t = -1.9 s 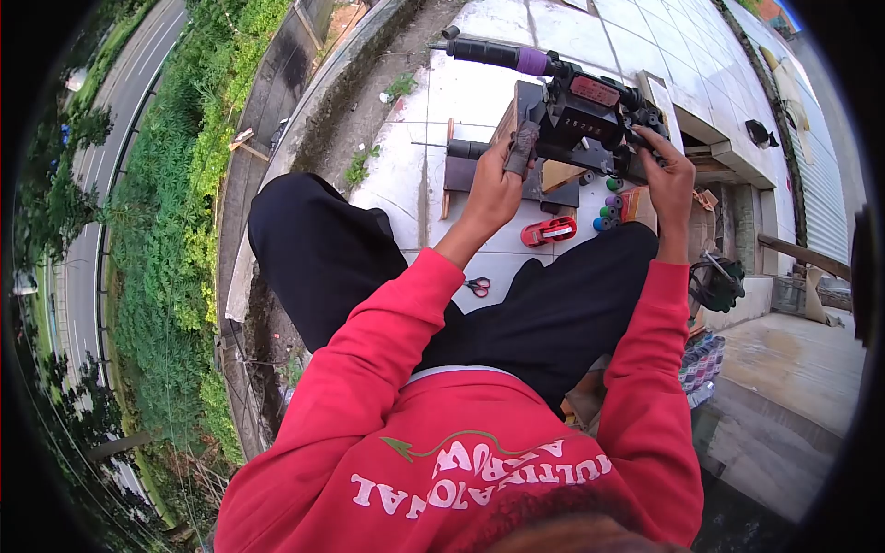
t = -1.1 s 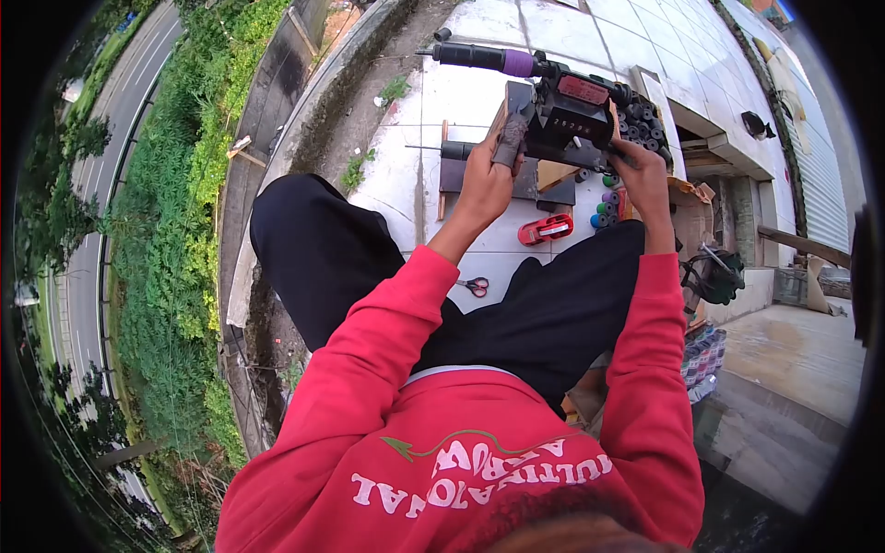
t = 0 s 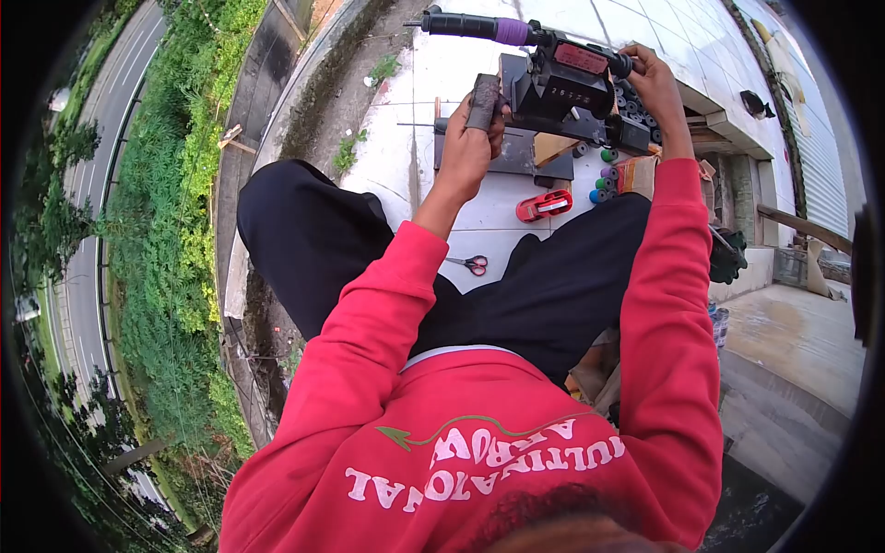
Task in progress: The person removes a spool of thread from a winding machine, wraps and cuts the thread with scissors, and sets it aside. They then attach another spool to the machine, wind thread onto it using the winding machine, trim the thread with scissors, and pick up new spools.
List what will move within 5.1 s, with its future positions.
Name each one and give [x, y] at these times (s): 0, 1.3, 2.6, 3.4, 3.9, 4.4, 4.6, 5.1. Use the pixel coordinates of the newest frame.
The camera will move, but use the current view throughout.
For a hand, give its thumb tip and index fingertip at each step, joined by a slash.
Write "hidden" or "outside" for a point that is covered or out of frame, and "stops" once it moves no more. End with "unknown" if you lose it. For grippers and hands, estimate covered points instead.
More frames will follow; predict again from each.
black winding machine crank handle: [636, 62] [629, 125] [624, 65] hidden hidden hidden hidden hidden
left hand: [487, 96]/[506, 110] [515, 91]/[534, 92] [518, 66]/[536, 72] [488, 93]/[495, 82] outside [491, 32]/[489, 31] [497, 21]/[495, 24] [479, 12]/[491, 19]
right hand: [619, 64]/[615, 54] [620, 125]/[621, 113] [617, 67]/[617, 57] [532, 58]/[515, 45] [512, 72]/[506, 62] [506, 69]/[500, 65] [509, 70]/[500, 61] [476, 256]/[481, 250]

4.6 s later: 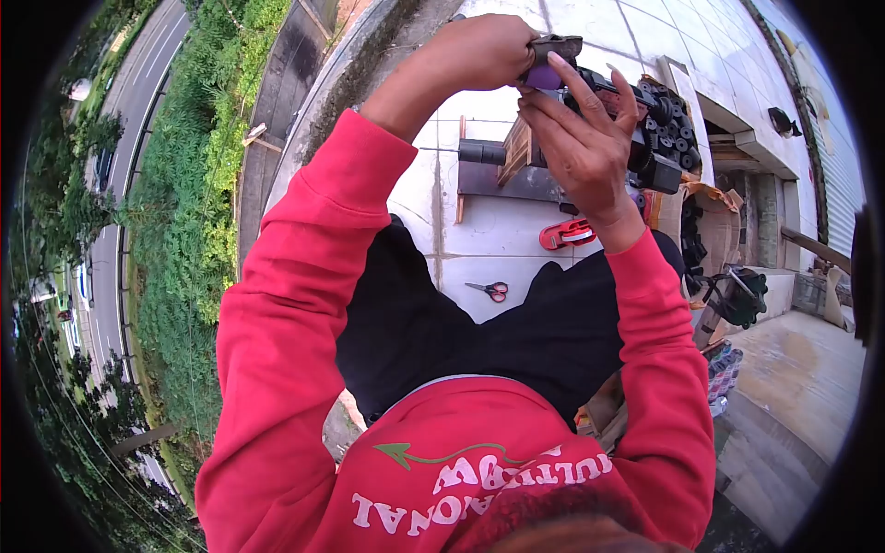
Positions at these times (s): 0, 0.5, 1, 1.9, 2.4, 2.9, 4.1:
red-handled scissors: [491, 290] [491, 290] [479, 285] [481, 268] [474, 276] [472, 274] [494, 240]
left hand: [526, 55]/[524, 55] [506, 47]/[519, 53] [498, 44]/[514, 50] [475, 36]/[494, 44] [461, 51]/[475, 60] outside outside
right hand: [538, 119]/[529, 110] [496, 287]/[501, 282] [489, 285]/[487, 283] [490, 270]/[489, 263] [496, 266]/[491, 261] [486, 277]/[484, 273] [498, 256]/[498, 240]

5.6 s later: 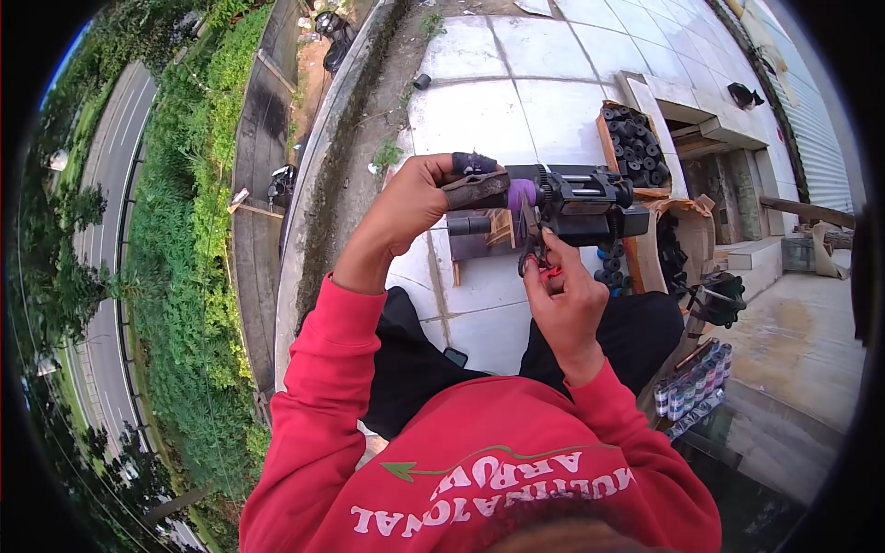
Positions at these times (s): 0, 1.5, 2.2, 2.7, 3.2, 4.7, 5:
red-handled scissors: [531, 235] [464, 316] [497, 311] stops
blue thread spool: hidden hidden hidden hidden [602, 292] [622, 281] [637, 274]
blue thread spool: hidden hidden hidden hidden [593, 296] [616, 294] [629, 292]
left hand: [485, 191]/[499, 172] [389, 154]/[394, 124] [322, 328]/[323, 321] [335, 330]/[329, 334] [341, 329]/[331, 323] [337, 322]/[335, 310] [449, 313]/[445, 290]
right hand: [533, 263]/[548, 235] [488, 329]/[491, 330] [595, 359]/[587, 353] [599, 296]/[618, 289] [591, 299]/[608, 285] [618, 285]/[629, 274] [643, 282]/[645, 274]

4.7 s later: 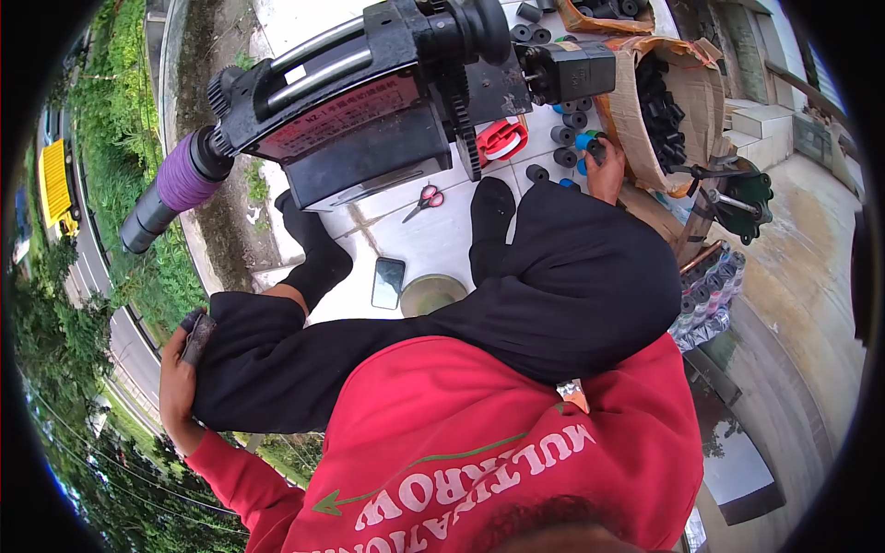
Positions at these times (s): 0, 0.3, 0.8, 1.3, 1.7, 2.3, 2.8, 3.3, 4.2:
blue thread spool: [592, 147] [611, 144] [516, 299] [352, 329] [349, 327] [371, 249] [378, 257] [373, 254] [358, 260]
blue thread spool: [585, 165] [599, 171] [496, 352] [334, 310] [315, 263] [298, 214] [270, 191] [321, 147] [362, 203]
empty black spool core: [309, 140] [309, 140] [309, 140] [309, 140] [309, 140] [309, 140] [309, 140] [315, 135] [370, 212]
left hand: [200, 337]/[200, 316] [265, 320]/[255, 286] [422, 346]/[505, 266] [287, 322]/[346, 276] [307, 342]/[324, 277] [278, 225]/[271, 207] [261, 185]/[255, 179] [310, 131]/[320, 135] [365, 203]/[366, 198]
right hand: [587, 152]/[602, 136] [620, 159]/[623, 143] [522, 350]/[569, 258] [386, 345]/[361, 315] [368, 351]/[351, 298] [384, 283]/[391, 215] [393, 280]/[389, 226] [386, 280]/[377, 230] [373, 285]/[365, 213]

